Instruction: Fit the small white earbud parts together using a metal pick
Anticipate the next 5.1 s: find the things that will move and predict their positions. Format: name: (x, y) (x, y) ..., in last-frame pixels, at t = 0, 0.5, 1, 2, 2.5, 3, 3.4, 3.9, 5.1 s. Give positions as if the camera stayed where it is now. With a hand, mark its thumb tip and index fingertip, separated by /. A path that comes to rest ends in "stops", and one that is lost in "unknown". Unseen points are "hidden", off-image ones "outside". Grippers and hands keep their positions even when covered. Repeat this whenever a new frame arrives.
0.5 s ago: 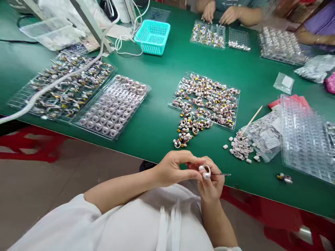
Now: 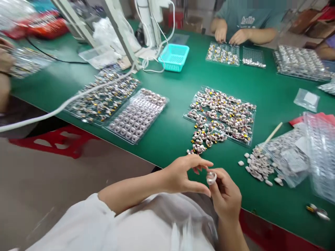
white ear-clip earbud: (211, 178) (176, 138) (141, 98) hidden hidden hidden hidden hidden hidden
metal tweezers (pick): hidden hidden hidden (211, 154) (232, 165) (232, 161) (231, 160) (241, 162) (229, 180)
white ear-clip earbud with yellow tab: hidden hidden hidden (204, 153) (217, 161) (219, 163) (218, 162) (222, 161) (213, 172)
white ear-clip earbud with yellow tab: hidden hidden hidden (200, 153) (210, 161) (212, 162) (211, 161) (206, 159) (213, 155)
left hand: (211, 194)/(213, 168) (170, 136)/(176, 137) (142, 97)/(144, 98) (199, 159)/(203, 151) (211, 169)/(214, 155) (213, 165)/(216, 159) (214, 167)/(215, 162) (212, 166)/(205, 159) (214, 169)/(216, 166)
right hand: (209, 179)/(206, 176) (198, 173)/(198, 161) (211, 178)/(208, 171) (210, 155)/(209, 155) (223, 164)/(223, 163) (226, 163)/(224, 163) (224, 162)/(222, 162) (232, 162)/(230, 161) (219, 176)/(217, 174)

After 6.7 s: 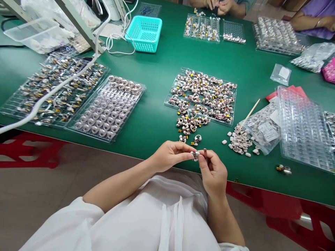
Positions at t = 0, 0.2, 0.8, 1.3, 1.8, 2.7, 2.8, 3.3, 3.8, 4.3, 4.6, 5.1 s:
metal tweezers (pick): (206, 156) (206, 160) (206, 163) (205, 160) (206, 161) (203, 166) (203, 166) (205, 164) (198, 173) (213, 162) (208, 159) (204, 157)
white ear-clip earbud with yellow tab: (196, 155) (195, 156) (195, 156) (196, 157) (195, 157) (190, 164) (190, 165) (192, 161) (192, 165) (192, 153) (193, 152) (193, 156)
left hand: (195, 156)/(197, 152) (194, 157)/(197, 155) (196, 156)/(195, 153) (195, 158)/(198, 156) (195, 159)/(199, 157) (192, 167)/(192, 157) (192, 167)/(192, 160) (192, 160)/(192, 158) (190, 164)/(194, 158) (197, 155)/(196, 150) (196, 153)/(196, 149) (190, 156)/(198, 153)
right hand: (200, 158)/(198, 155) (199, 159)/(197, 154) (198, 159)/(198, 156) (198, 161)/(197, 157) (197, 160)/(197, 158) (194, 166)/(192, 163) (193, 167)/(191, 164) (196, 164)/(193, 159) (198, 167)/(191, 164) (200, 159)/(202, 154) (196, 158)/(197, 156) (198, 157)/(196, 155)

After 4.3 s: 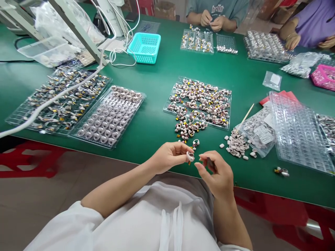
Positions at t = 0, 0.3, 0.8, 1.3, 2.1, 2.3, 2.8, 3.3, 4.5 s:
metal tweezers (pick): (210, 165) (206, 162) (201, 160) (200, 158) (204, 169) (203, 169) (204, 169) (201, 166) (198, 155)
left hand: (194, 159)/(193, 154) (193, 157)/(194, 153) (188, 159)/(196, 157) (192, 158)/(195, 156) (196, 164)/(194, 161) (196, 164)/(195, 161) (196, 165)/(190, 159) (195, 162)/(194, 158) (192, 161)/(193, 158)
right hand: (198, 163)/(199, 158) (194, 161)/(195, 159) (196, 160)/(194, 158) (194, 162)/(193, 164) (194, 168)/(194, 165) (194, 167)/(194, 165) (194, 166)/(190, 161) (193, 164)/(190, 162) (194, 159)/(193, 159)

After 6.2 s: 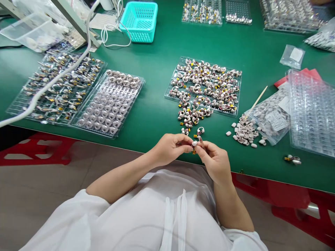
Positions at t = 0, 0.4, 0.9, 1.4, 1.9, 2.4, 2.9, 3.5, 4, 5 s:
metal tweezers (pick): (202, 142) (209, 147) (219, 155) (230, 163) (224, 162) (222, 160) (224, 159) (233, 158) (214, 152) (210, 155)
left hand: (193, 149)/(194, 146) (195, 147)/(194, 143) (193, 148)/(193, 145) (194, 144)/(195, 140) (197, 144)/(196, 139) (197, 143)/(198, 138) (199, 147)/(199, 144) (198, 147)/(198, 147) (201, 148)/(200, 145) (199, 146)/(201, 141)
right hand: (197, 147)/(194, 147) (198, 155)/(192, 150) (208, 154)/(201, 148) (217, 158)/(214, 153) (212, 158)/(212, 153) (212, 155)/(211, 151) (213, 159)/(211, 154) (222, 152)/(211, 150) (198, 150)/(202, 147) (198, 149)/(200, 143)

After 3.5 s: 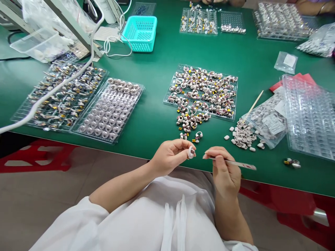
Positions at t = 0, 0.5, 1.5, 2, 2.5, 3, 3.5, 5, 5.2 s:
metal tweezers (pick): (230, 162) (212, 157) (207, 160) (210, 157) (208, 157) (209, 152) (212, 158) (210, 153) (210, 153)
white ear-clip earbud with yellow tab: (191, 152) (195, 153) (196, 150) (196, 152) (196, 156) (194, 156) (193, 151) (198, 155) (198, 155)
left hand: (195, 152)/(195, 152) (198, 153)/(198, 149) (196, 150)/(198, 146) (196, 153)/(201, 147) (196, 156)/(202, 153) (194, 156)/(198, 151) (196, 150)/(197, 148) (196, 155)/(198, 151) (197, 158)/(199, 151)
right hand: (219, 157)/(209, 155) (196, 155)/(200, 152) (196, 153)/(197, 148) (199, 153)/(198, 150) (198, 155)/(200, 155) (196, 155)/(198, 156) (198, 160)/(199, 158) (199, 155)/(198, 156) (200, 155)/(200, 155)

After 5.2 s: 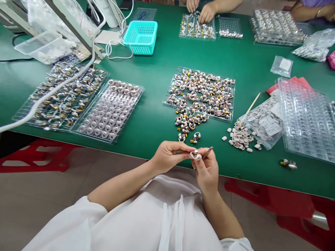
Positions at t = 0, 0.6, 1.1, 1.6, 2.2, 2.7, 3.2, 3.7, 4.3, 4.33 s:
metal tweezers (pick): (207, 153) (204, 154) (205, 157) (207, 155) (206, 157) (232, 157) (254, 158) (233, 164) (201, 173) (200, 173)
white ear-clip earbud with yellow tab: (196, 155) (191, 160) (190, 161) (194, 161) (192, 154) (190, 150) (192, 148) (193, 148) (191, 155) (190, 155)
small white earbud cap: hidden hidden hidden hidden hidden hidden hidden (235, 146) (197, 153) (197, 153)
left hand: (194, 157)/(196, 151) (194, 159)/(194, 156) (191, 160)/(193, 159) (193, 162)/(198, 157) (195, 155)/(195, 154) (193, 150)/(193, 149) (194, 148)/(195, 150) (196, 148)/(195, 148) (192, 153)/(195, 151) (191, 153)/(195, 151)
right hand: (198, 155)/(198, 155) (193, 159)/(194, 153) (194, 162)/(193, 156) (196, 158)/(196, 152) (195, 157)/(195, 152) (193, 162)/(191, 153) (248, 151)/(246, 149) (237, 148)/(235, 146) (195, 160)/(196, 157) (195, 160)/(195, 157)

